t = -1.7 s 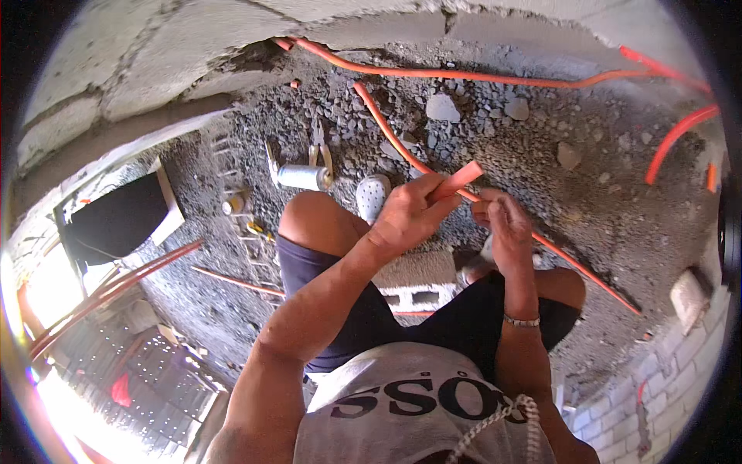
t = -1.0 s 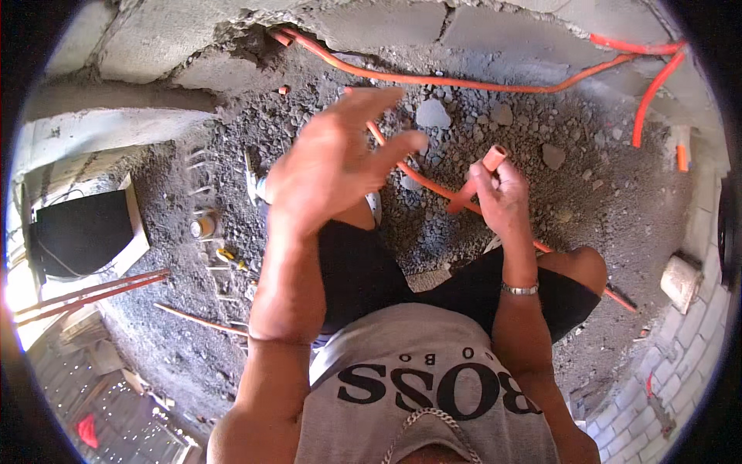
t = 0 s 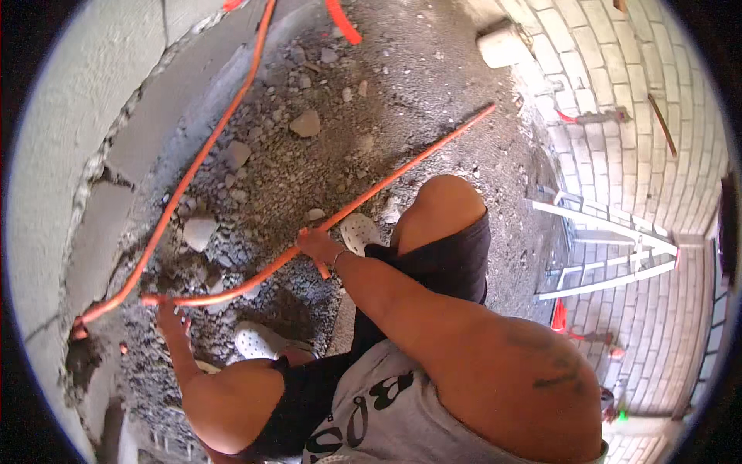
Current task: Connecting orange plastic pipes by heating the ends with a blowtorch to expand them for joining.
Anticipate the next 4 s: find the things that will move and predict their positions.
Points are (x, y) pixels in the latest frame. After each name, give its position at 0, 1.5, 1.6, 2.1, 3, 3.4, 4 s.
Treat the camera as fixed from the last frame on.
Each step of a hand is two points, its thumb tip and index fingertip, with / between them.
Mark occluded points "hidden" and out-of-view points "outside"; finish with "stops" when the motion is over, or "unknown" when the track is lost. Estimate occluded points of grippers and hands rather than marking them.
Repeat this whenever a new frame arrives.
short orange pipe piece: (318, 259) hidden (700, 232) (533, 92) (406, 140) (310, 253) (164, 432)
long bent orange pipe: (311, 237) hidden hidden (653, 199) (343, 190) (345, 209) (354, 263)

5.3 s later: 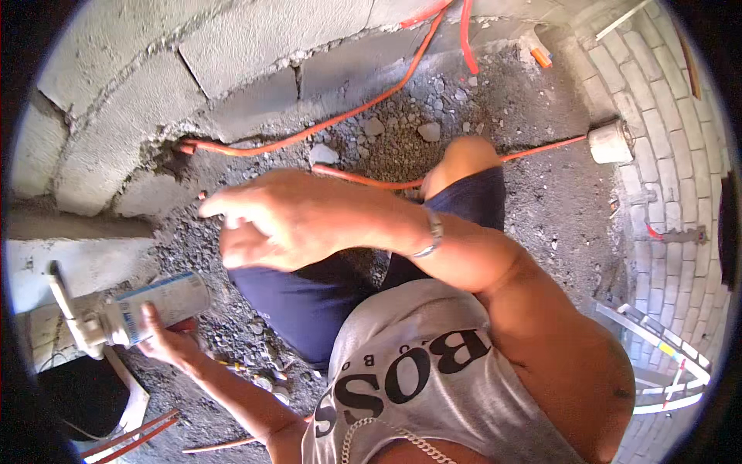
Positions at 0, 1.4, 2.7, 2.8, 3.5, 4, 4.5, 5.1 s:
short orange pipe piece: (183, 327) (318, 165) (343, 159) (345, 160) (353, 207) (361, 250) (328, 204) (314, 223)
long bent orange pipe: (415, 183) (415, 183) (415, 183) (415, 183) (415, 183) (415, 183) (415, 183) (436, 168)
blowtorch with gas canister: (133, 316) (360, 171) (385, 150) (383, 152) (409, 193) (433, 173) (432, 153) (447, 141)
left hand: (144, 302)/(130, 302) (385, 191)/(329, 151) (381, 194)/(353, 171) (385, 197)/(355, 172) (413, 241)/(398, 172) (370, 269)/(352, 218) (331, 215)/(324, 215) (332, 179)/(332, 189)
right hand: (240, 266)/(218, 215) (398, 154)/(398, 176) (403, 139)/(411, 134) (403, 141)/(409, 132) (399, 203)/(391, 166) (441, 155)/(407, 121) (446, 125)/(411, 103) (450, 145)/(437, 109)

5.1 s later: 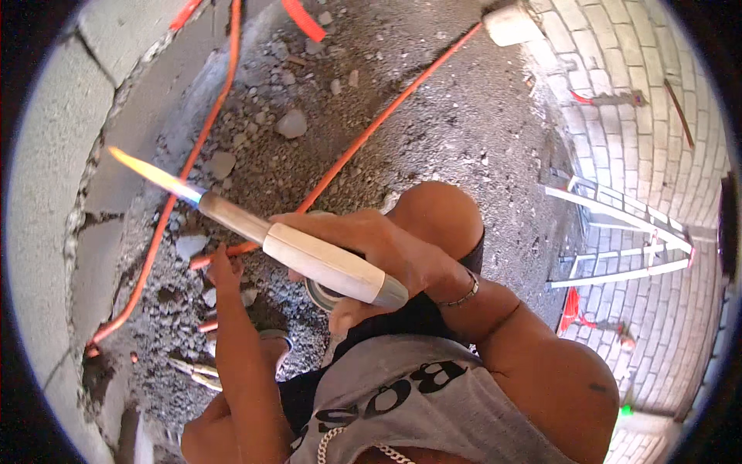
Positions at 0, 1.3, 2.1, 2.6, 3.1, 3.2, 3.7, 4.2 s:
long bent orange pipe: (325, 182) (298, 147) hidden hidden hidden hidden (673, 251) (666, 232)
blowtorch with gas canister: (327, 269) (559, 146) (669, 389) hidden hidden hidden hidden hidden
left hand: (220, 240)/(226, 249) (176, 280)/(181, 270) unknown
right hand: (341, 344)/(281, 230) (654, 264)/(458, 74) (686, 386)/(653, 360) unknown

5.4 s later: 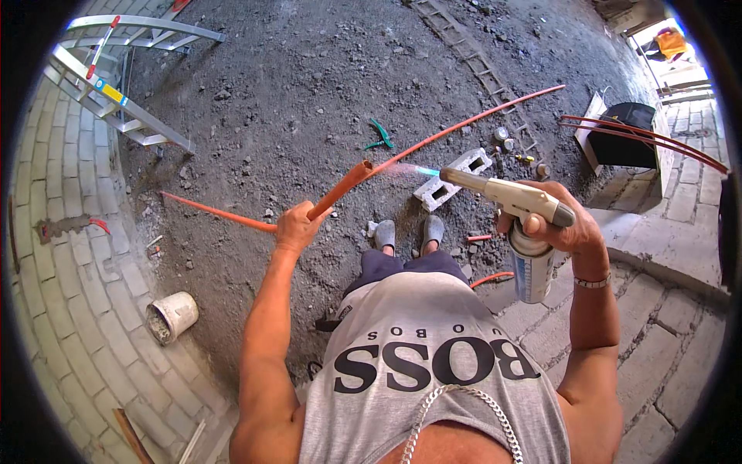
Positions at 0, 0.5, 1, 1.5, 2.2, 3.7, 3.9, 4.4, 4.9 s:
long bent orange pipe: (269, 227) (270, 231) (269, 234) (267, 235) (266, 232) (258, 237) stops
blowtorch with gas canister: (530, 234) (529, 234) (519, 241) (515, 247) (518, 235) (512, 256) (513, 261) (513, 261) (508, 258)
left hand: (330, 211)/(310, 220) (331, 216)/(311, 225) (326, 218)/(309, 228) (324, 218)/(305, 228) (324, 217)/(304, 227) (316, 220)/(297, 232) stops
right hand: (529, 229)/(500, 202) (529, 228)/(498, 202) (513, 239)/(489, 216) (509, 251)/(482, 223) (511, 234)/(487, 208) (513, 267)/(475, 213) (514, 270)/(477, 225) (515, 267)/(476, 217) (508, 268)/(469, 220)

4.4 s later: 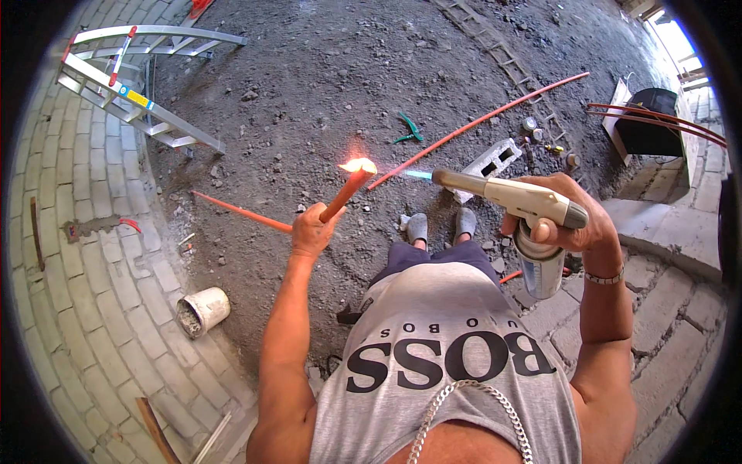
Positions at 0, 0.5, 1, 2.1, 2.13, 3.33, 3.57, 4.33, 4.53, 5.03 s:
long bent orange pipe: (284, 227) (284, 227) (270, 216) (184, 263) (184, 267) (225, 309) (234, 300) (304, 224) (323, 224) (337, 247)
blowtorch with gas canister: (539, 238) (534, 234) (525, 224) (334, 264) (325, 270) (290, 290) (322, 262) (543, 183) (531, 175) (472, 145)
left hand: (343, 210)/(323, 221) (343, 209)/(323, 222) (336, 197)/(310, 206) (221, 271)/(216, 290) (221, 275)/(216, 293) (259, 314)/(256, 315) (272, 300)/(265, 309) (358, 206)/(345, 211) (374, 210)/(363, 211) (390, 246)/(379, 243)
right hand: (539, 240)/(501, 197) (532, 241)/(494, 199) (534, 227)/(493, 181) (355, 299)/(287, 231) (347, 297)/(278, 231) (271, 293)/(260, 266) (302, 265)/(294, 236) (531, 177)/(505, 137) (504, 172)/(497, 146) (438, 147)/(454, 142)

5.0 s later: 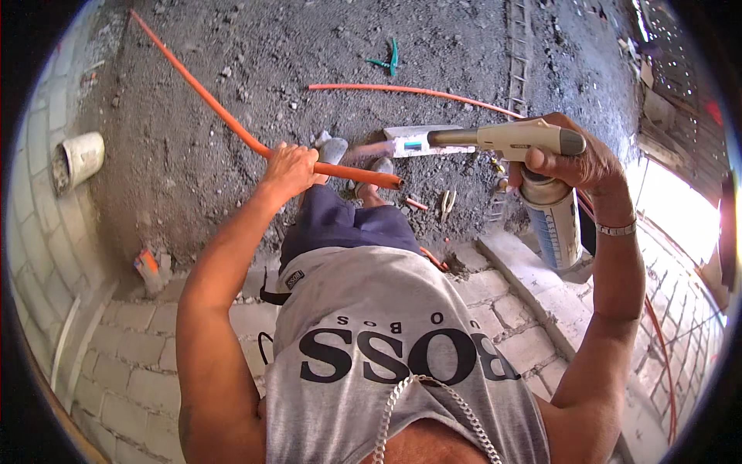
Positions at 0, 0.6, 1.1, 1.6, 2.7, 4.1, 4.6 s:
long bent orange pipe: (257, 146) (267, 148) (270, 143) (273, 119) (226, 53) (135, 101) (127, 100)
blowtorch with gas canister: (544, 186) (546, 195) (553, 201) (557, 248) (541, 286) (595, 312) (597, 280)
left hand: (320, 174)/(309, 165) (324, 162)/(315, 161) (329, 162)/(318, 158) (343, 142)/(325, 134) (353, 81)/(307, 64) (248, 101)/(205, 106) (221, 102)/(191, 102)
right hand: (528, 166)/(511, 151) (522, 183)/(510, 155) (531, 189)/(516, 157) (552, 232)/(537, 205) (551, 299)/(545, 234) (618, 336)/(594, 243) (632, 294)/(592, 222)

